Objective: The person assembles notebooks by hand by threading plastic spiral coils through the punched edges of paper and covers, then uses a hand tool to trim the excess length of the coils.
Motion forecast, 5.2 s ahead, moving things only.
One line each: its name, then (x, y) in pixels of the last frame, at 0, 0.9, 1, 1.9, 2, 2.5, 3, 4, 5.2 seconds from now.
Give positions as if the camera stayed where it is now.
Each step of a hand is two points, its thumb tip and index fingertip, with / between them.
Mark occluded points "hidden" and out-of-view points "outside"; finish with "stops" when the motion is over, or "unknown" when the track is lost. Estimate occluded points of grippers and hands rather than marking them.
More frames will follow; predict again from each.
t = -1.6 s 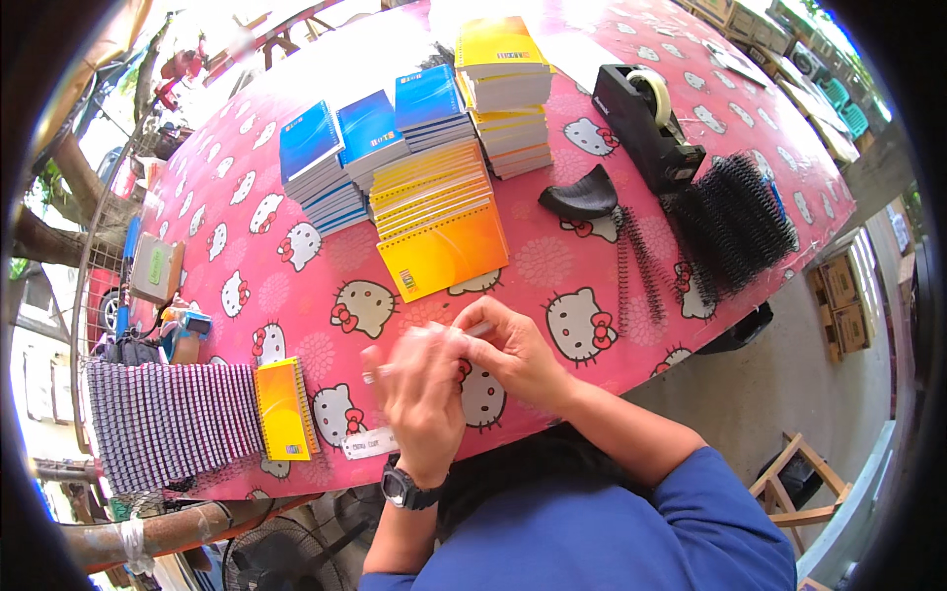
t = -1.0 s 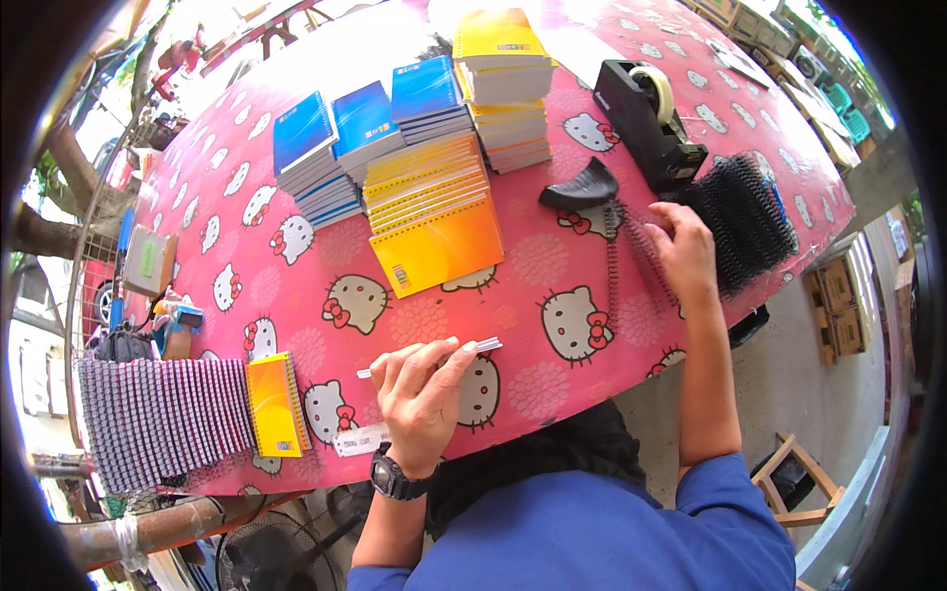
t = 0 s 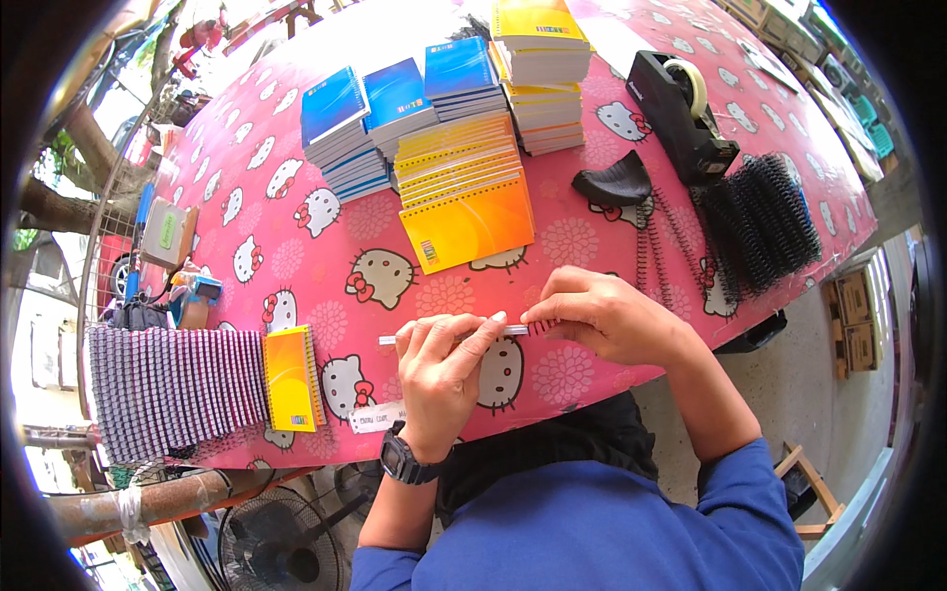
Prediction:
yellow notebook: (453, 337) (464, 336) (467, 337) (473, 337) (480, 327) (510, 328) (510, 331) (451, 365) (296, 384)
yellow notebook: (469, 225) (469, 225) (469, 225) (469, 225) (469, 225) (469, 225) (469, 225) (469, 225) (420, 343)
black curved rubber tool: (616, 182) (608, 179) (614, 174) (517, 299) (534, 324) (481, 311) (501, 258) (576, 230) (576, 230)
black spiral coil: (559, 324) (595, 352) (586, 360) (566, 349) (573, 337) (543, 326) (527, 325) (459, 358) (318, 380)
left hand: (485, 342)/(499, 317) (535, 351)/(525, 334) (544, 346)/(529, 336) (501, 340)/(436, 290) (485, 333)/(408, 285) (490, 336)/(458, 317) (490, 336)/(458, 316) (459, 374)/(430, 366) (460, 343)/(440, 290)
right hand: (552, 332)/(532, 321) (601, 205)/(622, 157) (606, 200)/(627, 153) (545, 326)/(526, 302) (565, 330)/(526, 313) (523, 330)/(498, 309) (511, 292)/(509, 241) (445, 385)/(456, 359) (469, 342)/(464, 322)

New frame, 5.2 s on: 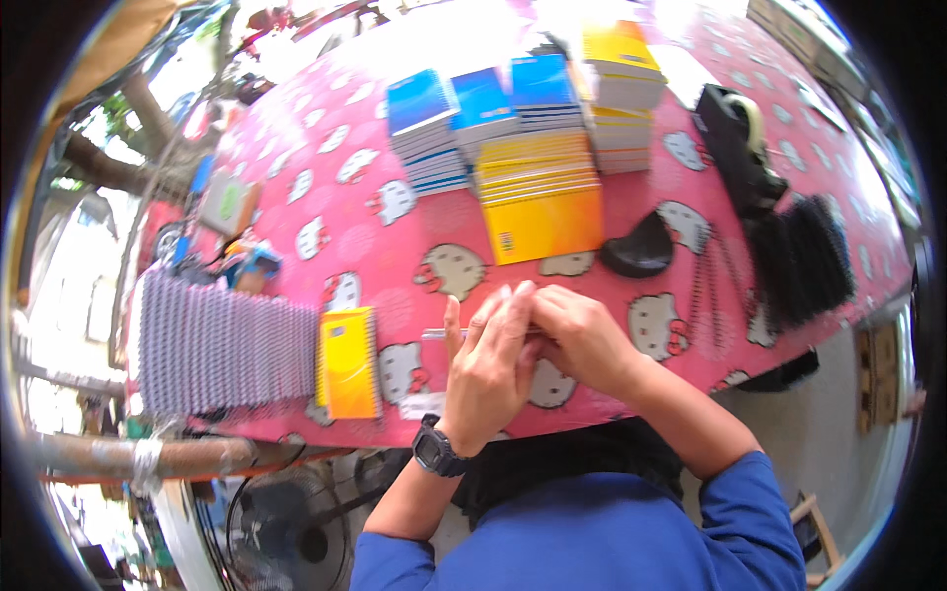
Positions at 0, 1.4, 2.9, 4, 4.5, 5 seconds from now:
yellow notebook: (485, 337) (504, 328) (513, 337) (507, 343) (499, 343) (518, 348)
black curved rubber tool: (639, 248) (639, 248) (639, 248) (587, 367) (561, 331) (552, 299)
black spiral coil: (695, 300) (620, 318) (610, 345) (631, 397) (613, 381) (586, 358)
left hand: (524, 341)/(515, 287) (540, 335)/(546, 320) (578, 356)/(569, 335) (538, 357)/(533, 343) (541, 355)/(506, 305) (515, 354)/(490, 332)
right hand: (532, 342)/(531, 321) (593, 324)/(588, 308) (598, 342)/(607, 318) (605, 370)/(580, 344) (576, 362)/(555, 332) (553, 340)/(539, 313)

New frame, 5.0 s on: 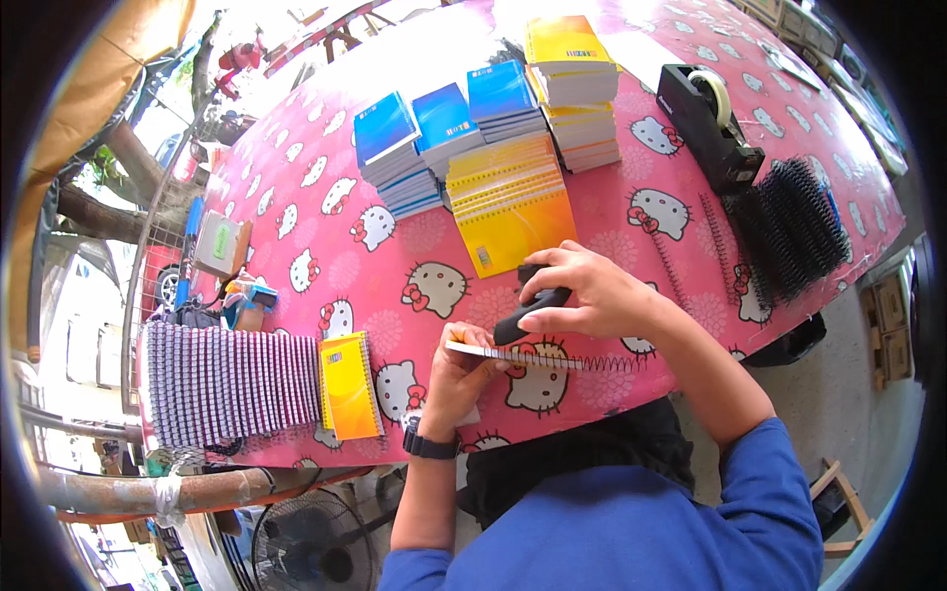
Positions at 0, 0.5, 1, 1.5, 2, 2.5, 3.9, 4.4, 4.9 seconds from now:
yellow notebook: (506, 358) (500, 362) (532, 338) (517, 350) (519, 365) (569, 393) (347, 378) (344, 386) (346, 390)
yellow notebook: (518, 233) (518, 233) (518, 233) (518, 233) (518, 233) (518, 233) (518, 233) (518, 233) (542, 230)
black curved rubber tool: (530, 307) (493, 346) (571, 267) (571, 267) (571, 267) (571, 267) (571, 267) (558, 279) (601, 194)
black spiral coil: (570, 362) (557, 367) (540, 324) (528, 341) (523, 358) (582, 380) (371, 372) (369, 380) (370, 388)
left hand: (504, 364)/(477, 345) (503, 360)/(481, 342) (509, 336)/(490, 318) (509, 348)/(487, 341) (515, 367)/(494, 352) (508, 366)/(517, 354) (371, 403)/(346, 393) (352, 421)/(338, 416) (531, 225)/(519, 195)
right hand: (531, 349)/(518, 323) (501, 366)/(492, 337) (518, 343)/(517, 293) (498, 367)/(513, 333) (513, 376)/(518, 354) (655, 326)/(663, 291) (638, 333)/(641, 319) (557, 248)/(561, 213) (629, 188)/(639, 175)

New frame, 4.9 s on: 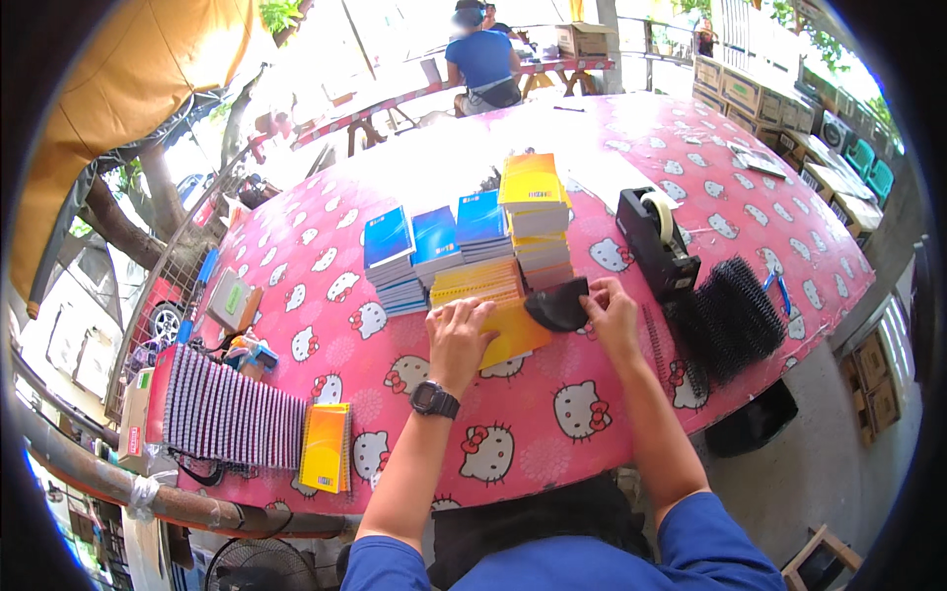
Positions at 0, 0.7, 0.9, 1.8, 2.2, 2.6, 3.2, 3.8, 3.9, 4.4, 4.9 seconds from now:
yellow notebook: (503, 334) (490, 410) (470, 420) (474, 421) (486, 422) (485, 424) (486, 426) (484, 424) (484, 423) (482, 428) (480, 436)
black curved rubber tool: (559, 306) (553, 330) (553, 330) (553, 330) (553, 330) (553, 330) (553, 330) (553, 330) (553, 330) (553, 330) (542, 337)
black spiral coil: (620, 373) (620, 373) (620, 373) (620, 373) (621, 349) (565, 404) (551, 419) (552, 415) (550, 413) (550, 417) (576, 448)
left hand: (496, 330)/(488, 305) (464, 408)/(466, 400) (462, 427)/(439, 409) (471, 433)/(463, 408) (493, 434)/(504, 417) (504, 427)/(498, 416) (504, 430)/(497, 422) (503, 431)/(494, 422) (503, 430)/(494, 421) (514, 436)/(507, 422) (526, 456)/(519, 440)
right hand: (582, 301)/(592, 289) (507, 412)/(508, 389) (495, 415)/(495, 404) (484, 413)/(487, 399) (614, 342)/(618, 332) (551, 417)/(539, 405) (536, 416)/(528, 416) (546, 431)/(534, 413) (544, 426)/(535, 410) (538, 432)/(521, 403) (547, 377)/(533, 319)

